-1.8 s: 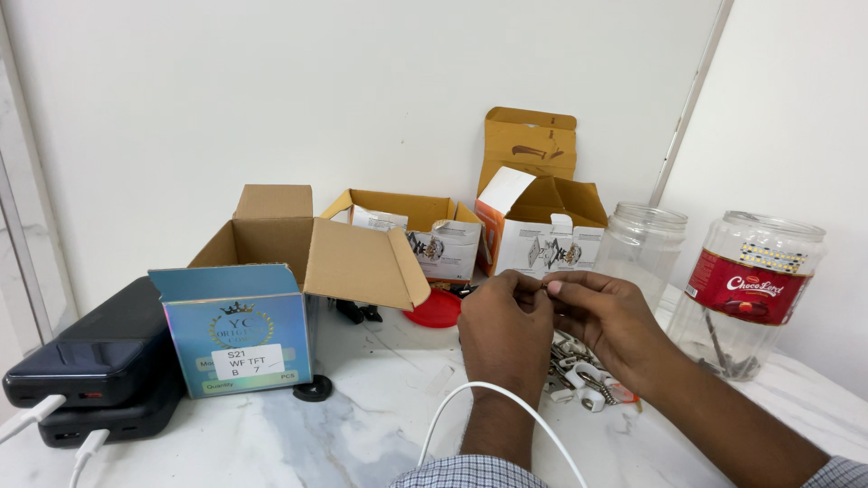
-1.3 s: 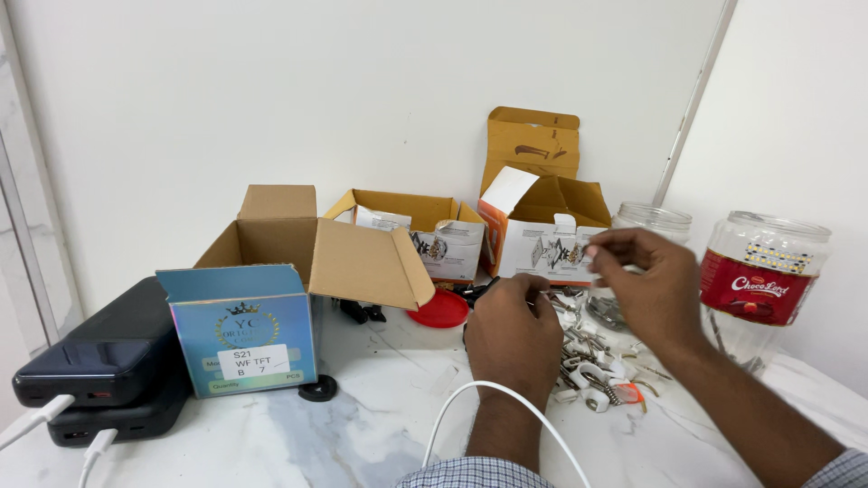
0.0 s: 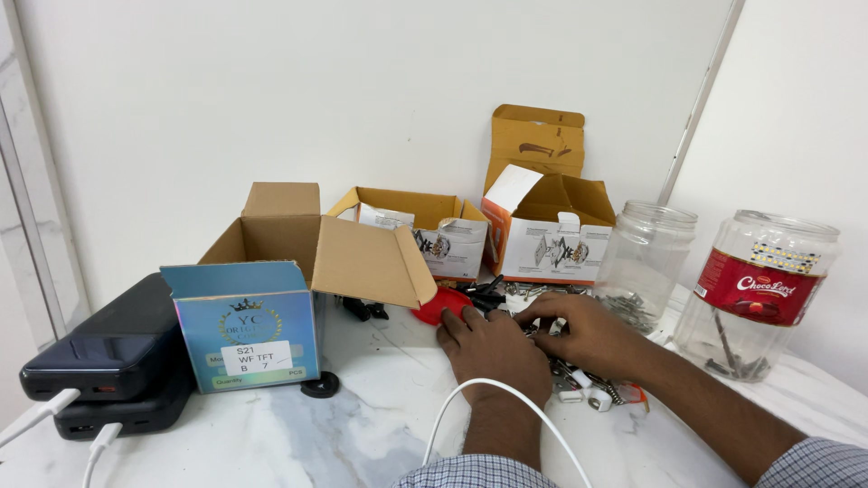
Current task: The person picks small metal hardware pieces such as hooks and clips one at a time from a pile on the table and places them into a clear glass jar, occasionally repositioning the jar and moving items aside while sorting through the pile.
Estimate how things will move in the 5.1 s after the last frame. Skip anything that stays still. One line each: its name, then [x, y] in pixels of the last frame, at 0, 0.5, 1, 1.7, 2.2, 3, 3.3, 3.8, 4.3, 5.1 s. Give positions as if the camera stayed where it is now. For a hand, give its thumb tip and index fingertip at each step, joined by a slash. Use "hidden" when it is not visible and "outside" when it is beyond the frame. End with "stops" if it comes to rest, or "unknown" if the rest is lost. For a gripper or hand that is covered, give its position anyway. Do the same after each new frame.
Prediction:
thin metal screw: hidden hidden hidden [546, 282] [520, 315] [525, 311] [524, 313] [550, 281] [586, 266] [537, 292]
left hand: [529, 348]/[488, 327] [527, 341]/[495, 325] [522, 344]/[500, 329] [529, 283]/[507, 275] [499, 292]/[524, 285] [520, 290]/[536, 292] [523, 292]/[533, 298] [534, 302]/[536, 291] [523, 296]/[524, 289] [523, 290]/[544, 309]
right hand: [534, 339]/[517, 323] [535, 339]/[525, 329] [539, 324]/[529, 319] [560, 289]/[553, 279] [538, 316]/[521, 300] [544, 310]/[533, 298] [542, 313]/[533, 302] [563, 278]/[560, 269] [608, 273]/[580, 262] [562, 294]/[556, 281]

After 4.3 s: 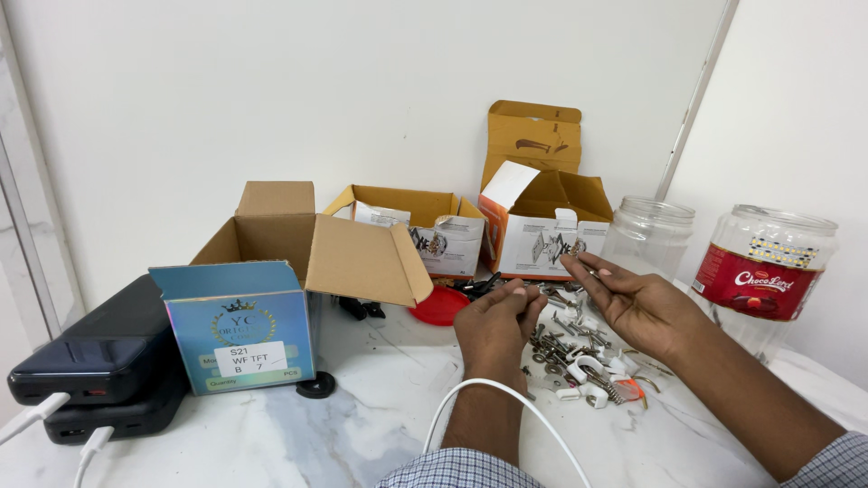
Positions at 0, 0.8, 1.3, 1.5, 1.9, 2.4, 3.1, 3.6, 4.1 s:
thin metal screw: [583, 263] [534, 290] [543, 284] [545, 283] [543, 284] [536, 288] stops
left hand: [520, 293]/[521, 287] [520, 288]/[541, 306] [541, 285]/[538, 309] [547, 280]/[537, 302] [547, 282]/[537, 303] [538, 286]/[535, 307] [531, 287]/[525, 302] [526, 281]/[520, 296] [527, 288]/[518, 303]
right hand: [606, 270]/[577, 259] [559, 291]/[553, 278] [555, 293]/[550, 282] [557, 291]/[551, 278] [553, 296]/[547, 281] [551, 299]/[542, 284] [551, 292]/[548, 289] [553, 296]/[539, 285] [558, 302]/[554, 298]

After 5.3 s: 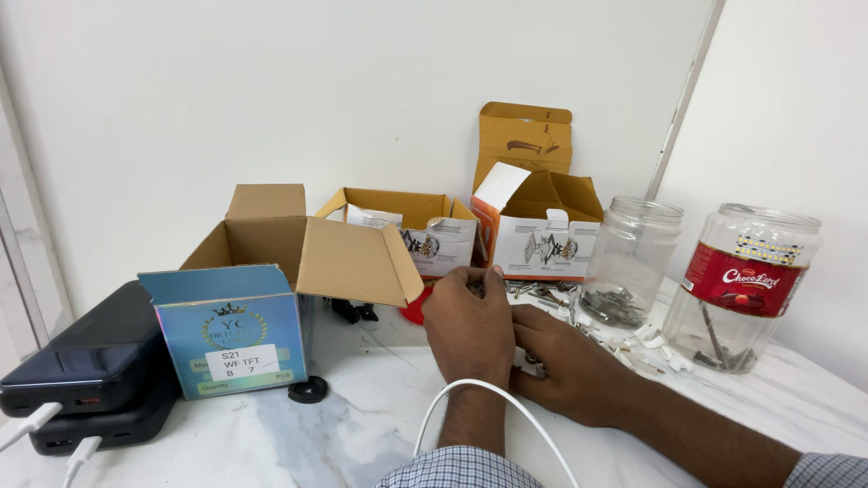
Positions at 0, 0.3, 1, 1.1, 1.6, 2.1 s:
thin metal screw: hidden hidden [542, 277] [543, 278] [564, 280] [740, 203]
left hand: [496, 269]/[491, 284] [499, 272]/[495, 285] [536, 275]/[530, 287] [539, 278]/[533, 287] [518, 291]/[530, 290] [523, 297]/[546, 314]
right hand: [504, 381]/[487, 330] [513, 343]/[500, 310] [558, 276]/[540, 278] [555, 278]/[538, 285] [586, 276]/[574, 272] [749, 208]/[749, 191]

